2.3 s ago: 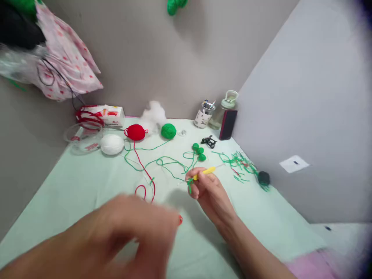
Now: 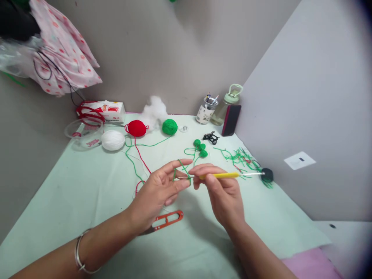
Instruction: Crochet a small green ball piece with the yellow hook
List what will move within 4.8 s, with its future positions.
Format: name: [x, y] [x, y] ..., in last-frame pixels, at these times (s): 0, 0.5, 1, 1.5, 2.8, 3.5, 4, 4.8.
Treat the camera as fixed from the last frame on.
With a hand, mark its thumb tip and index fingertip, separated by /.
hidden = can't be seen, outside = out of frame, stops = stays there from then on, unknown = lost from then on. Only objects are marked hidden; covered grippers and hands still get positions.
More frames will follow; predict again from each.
yellow crochet hook: [220, 176] [230, 183] [226, 190] [225, 175] [226, 176] [224, 173] [228, 171] [232, 175]
left hand: [193, 177]/[192, 161] [190, 174]/[191, 160] [193, 179]/[189, 159] [190, 173]/[190, 162] [193, 176]/[190, 163] [195, 181]/[193, 165] [196, 186]/[195, 167] [193, 173]/[195, 162]
right hand: [208, 172]/[197, 175] [214, 177]/[201, 177] [203, 184]/[191, 179] [212, 172]/[201, 173] [212, 174]/[201, 174] [210, 171]/[199, 172] [216, 168]/[204, 170] [217, 171]/[206, 172]

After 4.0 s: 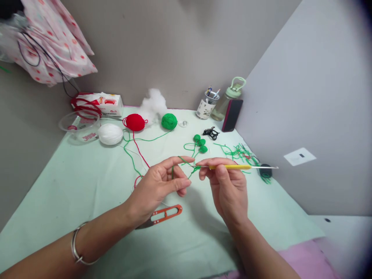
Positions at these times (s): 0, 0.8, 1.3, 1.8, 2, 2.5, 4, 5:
yellow crochet hook: [230, 167] [235, 170] [227, 178] [237, 191] [246, 227] outside outside outside
small green crochet piece with working yarn: [195, 170] [196, 170] [190, 174] [192, 186] [200, 207] outside outside [191, 271]
left hand: [196, 182]/[195, 162] [194, 168]/[196, 157] [195, 172]/[193, 159] [198, 185]/[189, 157] [211, 210]/[195, 172] outside/[217, 261] outside/[202, 246] [196, 274]/[191, 261]
right hand: [218, 163]/[206, 165] [220, 166]/[208, 167] [208, 173]/[198, 173] [212, 184]/[202, 183] [210, 210]/[200, 210] outside outside [242, 277]/outside

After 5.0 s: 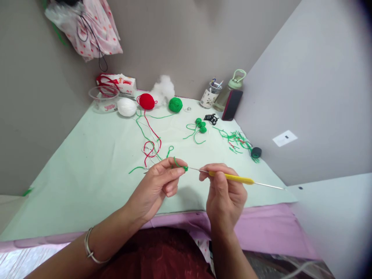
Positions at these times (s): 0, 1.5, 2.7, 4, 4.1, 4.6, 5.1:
yellow crochet hook: [231, 177] [226, 182] [221, 178] [195, 210] [219, 197] [219, 179] [221, 202]
left hand: [188, 168]/[186, 167] [189, 169]/[184, 170] [191, 173]/[190, 156] [189, 171]/[188, 157] [187, 168]/[188, 157] [191, 173]/[191, 159] [190, 172]/[189, 157]
right hand: [217, 171]/[206, 170] [211, 174]/[202, 173] [198, 170]/[193, 169] [188, 184]/[181, 177] [198, 182]/[191, 176] [201, 172]/[193, 171] [196, 185]/[188, 177]

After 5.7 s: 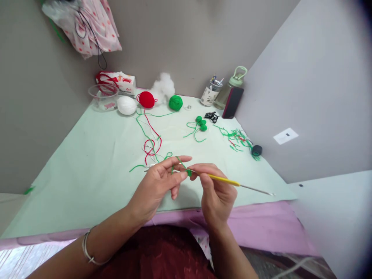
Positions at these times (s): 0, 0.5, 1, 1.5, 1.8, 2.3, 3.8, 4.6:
yellow crochet hook: [221, 179] [225, 171] [227, 185] [220, 175] [217, 188] [223, 176] [213, 202] [231, 174]
left hand: [193, 171]/[193, 159] [189, 170]/[193, 161] [191, 169]/[191, 159] [192, 171]/[193, 161] [192, 168]/[191, 159] [192, 170]/[192, 159] [193, 170]/[189, 153] [189, 170]/[193, 164]
right hand: [198, 172]/[190, 169] [212, 168]/[203, 168] [204, 178]/[194, 172] [205, 170]/[195, 169] [195, 176]/[187, 171] [207, 171]/[198, 170] [194, 183]/[187, 175] [215, 170]/[205, 169]

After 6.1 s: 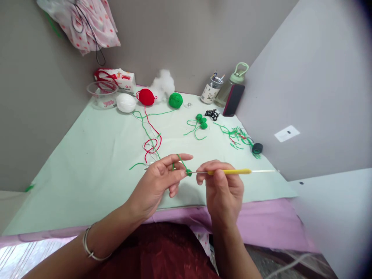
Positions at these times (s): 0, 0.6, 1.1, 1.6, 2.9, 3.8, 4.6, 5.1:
yellow crochet hook: [229, 172] [221, 185] [221, 183] [226, 179] [226, 169] [227, 176] [224, 179] [223, 178]
left hand: [193, 170]/[193, 159] [194, 168]/[193, 159] [189, 164]/[187, 151] [190, 165]/[183, 148] [189, 163]/[188, 152] [193, 175]/[192, 157] [192, 172]/[191, 159] [194, 178]/[190, 157]
right hand: [214, 169]/[202, 170] [197, 174]/[191, 168] [203, 174]/[197, 171] [211, 173]/[200, 169] [218, 165]/[206, 169] [214, 170]/[202, 171] [193, 173]/[197, 173] [193, 173]/[199, 174]

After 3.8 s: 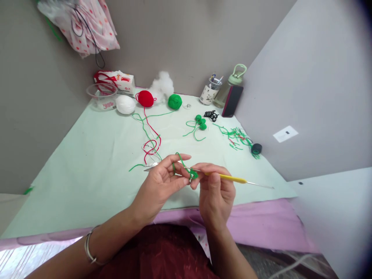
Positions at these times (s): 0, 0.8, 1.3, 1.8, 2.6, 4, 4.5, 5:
yellow crochet hook: [226, 177] [222, 180] [222, 180] [213, 193] [221, 175] [215, 190] [216, 176] [216, 194]
small green crochet piece with working yarn: [193, 175] [189, 176] [190, 178] [189, 172] [188, 175] [188, 175] [187, 173] [183, 175]
left hand: [192, 176]/[190, 158] [191, 173]/[190, 160] [193, 179]/[189, 158] [191, 173]/[186, 158] [190, 173]/[187, 154] [191, 172]/[188, 156] [188, 170]/[189, 157] [186, 168]/[186, 154]
right hand: [213, 172]/[201, 172] [192, 174]/[196, 174] [192, 174]/[197, 175] [189, 176]/[191, 174] [202, 170]/[195, 170] [192, 176]/[184, 171] [199, 168]/[190, 168] [193, 179]/[182, 175]

